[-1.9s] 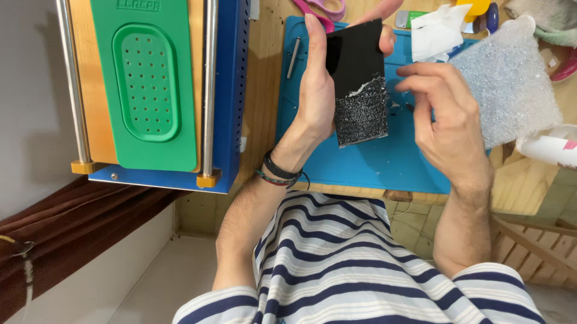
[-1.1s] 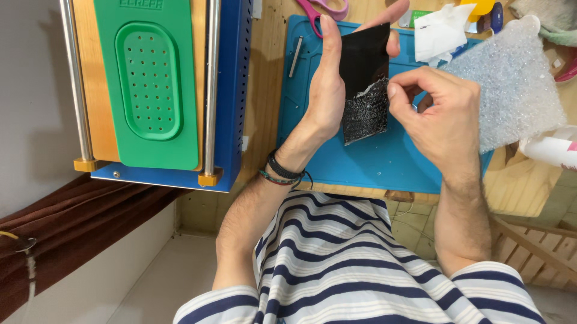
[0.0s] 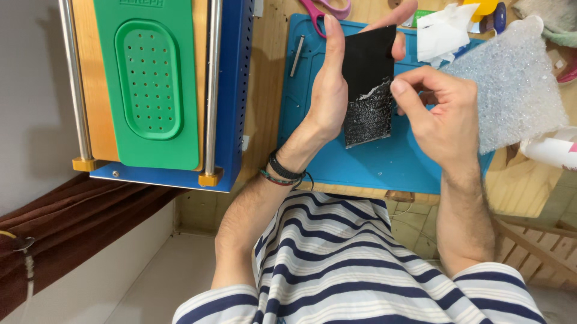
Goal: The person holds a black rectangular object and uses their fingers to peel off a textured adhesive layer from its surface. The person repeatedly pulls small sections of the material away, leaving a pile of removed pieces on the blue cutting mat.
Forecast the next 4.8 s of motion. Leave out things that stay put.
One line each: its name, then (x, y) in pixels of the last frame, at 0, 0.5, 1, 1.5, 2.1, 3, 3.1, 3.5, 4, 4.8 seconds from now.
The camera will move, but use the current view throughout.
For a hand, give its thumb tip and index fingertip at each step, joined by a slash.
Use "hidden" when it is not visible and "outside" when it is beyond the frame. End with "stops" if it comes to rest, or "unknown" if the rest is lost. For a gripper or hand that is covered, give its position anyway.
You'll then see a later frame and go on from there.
left hand: (335, 27)/(412, 25) (335, 31)/(415, 28) (336, 31)/(416, 41) (336, 34)/(413, 47) (335, 31)/(419, 41) (333, 26)/(416, 39) (335, 28)/(418, 36) (341, 35)/(415, 44) (340, 36)/(421, 27) (339, 41)/(422, 18)
right hand: (398, 86)/(394, 99) (393, 84)/(385, 103) (389, 83)/(405, 115) (386, 88)/(395, 113) (387, 98)/(363, 95) (420, 92)/(373, 114) (399, 82)/(375, 98) (403, 103)/(412, 118) (390, 106)/(387, 113) (382, 90)/(365, 75)

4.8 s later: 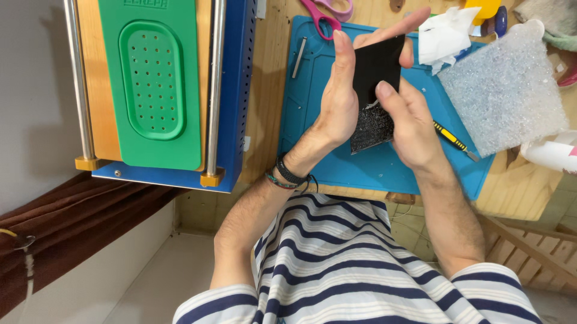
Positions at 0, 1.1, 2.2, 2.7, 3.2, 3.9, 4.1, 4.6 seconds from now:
black phone screen panel: (375, 94) (378, 90) (368, 79) (372, 78) (377, 85) stops
left hand: (339, 41)/(422, 19) (330, 24)/(414, 15) (341, 53)/(402, 85) (359, 53)/(392, 121) (367, 54)/(390, 134) (366, 56)/(395, 120) (369, 56)/(393, 125) (370, 56)/(397, 121)
right hand: (382, 91)/(365, 76) (433, 67)/(365, 50) (383, 79)/(380, 85) (406, 83)/(393, 96) (396, 92)/(398, 98) (404, 89)/(388, 94) (387, 122)/(394, 101) (413, 89)/(409, 100)

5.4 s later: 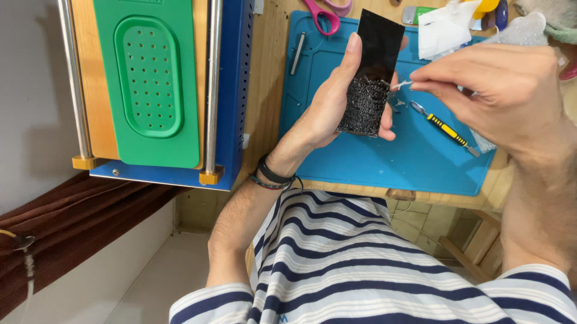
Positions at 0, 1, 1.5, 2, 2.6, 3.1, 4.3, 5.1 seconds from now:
black phone screen panel: (371, 75) (311, 48) (321, 51) (333, 53) (357, 62) (361, 71) stops
thin translucent adhesive strip: (402, 85) hidden hidden (409, 49) stops
left hand: (355, 45)/(405, 91) (264, 35)/(350, 44) (276, 34)/(357, 42) (295, 35)/(363, 8) (328, 48)/(358, 33) (332, 63)/(394, 64) (338, 63)/(346, 102) (330, 54)/(390, 54)
right hand: (414, 83)/(419, 84) (423, 26)/(400, 26) (421, 34)/(397, 32) (444, 10)/(432, 21) (393, 57)/(396, 99) (382, 80)/(391, 102) (380, 76)/(376, 97) (375, 87)/(365, 90)

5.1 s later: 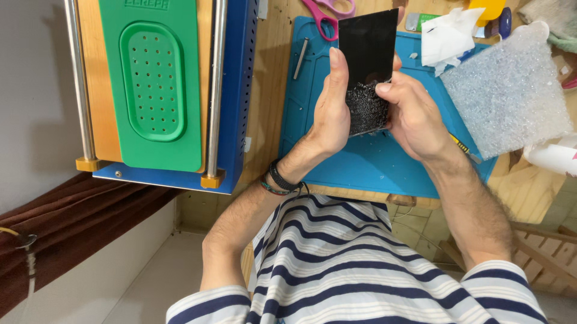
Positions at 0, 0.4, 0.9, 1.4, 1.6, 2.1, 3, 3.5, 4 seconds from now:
left hand: (335, 59)/(395, 60) (340, 57)/(354, 49) (342, 55)/(385, 41) (343, 63)/(348, 52) (342, 61)/(348, 50) (339, 53)/(362, 55) (333, 54)/(377, 47) (332, 58)/(374, 38) (336, 61)/(354, 42)
right hand: (379, 92)/(369, 95) (381, 81)/(367, 85) (379, 82)/(362, 81) (391, 74)/(372, 89) (395, 90)/(400, 115) (390, 83)/(403, 112) (388, 82)/(384, 96) (384, 77)/(382, 98) (394, 70)/(379, 99)

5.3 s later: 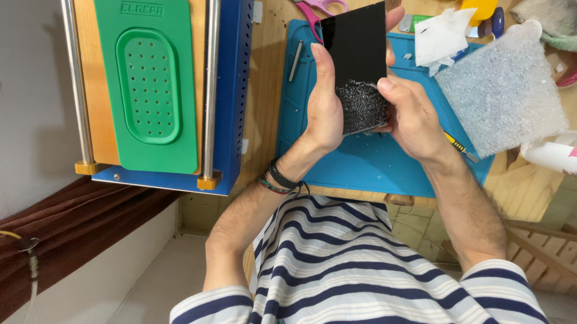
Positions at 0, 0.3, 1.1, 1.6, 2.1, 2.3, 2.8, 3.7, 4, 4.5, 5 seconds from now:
black phone screen panel: (359, 70) (361, 73) (354, 69) (366, 71) (365, 74) (367, 75) (367, 72) (365, 73) (365, 72) (351, 65) (346, 60)
thin translucent adhesive strip: hidden hidden hidden hidden (374, 89) (376, 90) (375, 90) (376, 87) (379, 86) (426, 67) (415, 61)
left hand: (316, 55)/(369, 41) (323, 55)/(350, 47) (320, 56)/(389, 23) (348, 52)/(358, 96) (342, 47)/(388, 116) (344, 46)/(387, 113) (341, 54)/(351, 44) (338, 45)/(396, 43) (336, 47)/(395, 38) (324, 47)/(377, 27) (314, 44)/(371, 22)
right hand: (382, 85)/(368, 102) (392, 95)/(394, 111) (390, 75)/(388, 89) (401, 81)/(397, 94) (394, 96)/(389, 98) (395, 98)/(392, 101) (370, 127)/(392, 102) (391, 89)/(403, 86) (391, 88)/(394, 81) (410, 73)/(422, 60) (415, 46)/(430, 40)

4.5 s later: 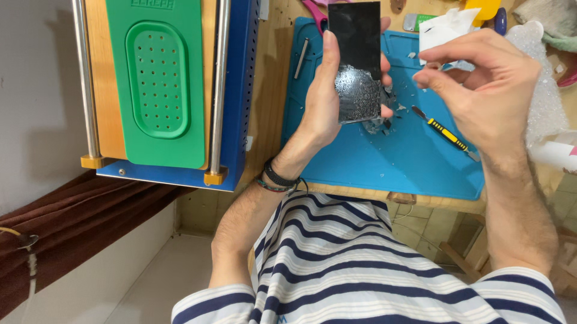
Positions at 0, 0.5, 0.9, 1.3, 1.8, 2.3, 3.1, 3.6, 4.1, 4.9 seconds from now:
black phone screen panel: (357, 63) (351, 59) (352, 58) (353, 59) (359, 62) (361, 68) (365, 68) (367, 67) (368, 69) (376, 71)
thin translucent adhesive strip: (432, 66) (420, 60) (412, 57) (404, 53) (403, 54) (403, 54) (403, 54) (403, 54) (403, 54) hidden
left hand: (331, 45)/(383, 26) (321, 42)/(376, 21) (323, 41)/(377, 21) (323, 41)/(379, 22) (324, 53)/(338, 41) (334, 56)/(390, 67) (332, 57)/(396, 73) (337, 61)/(393, 90) (335, 55)/(403, 27) (351, 61)/(407, 29)
right hand: (414, 72)/(427, 59) (419, 45)/(434, 39) (422, 51)/(429, 42) (430, 52)/(420, 55) (393, 78)/(383, 96) (374, 90)/(358, 90) (393, 79)/(366, 64) (387, 89)/(368, 93) (380, 92)/(363, 87) (372, 80)/(362, 56)

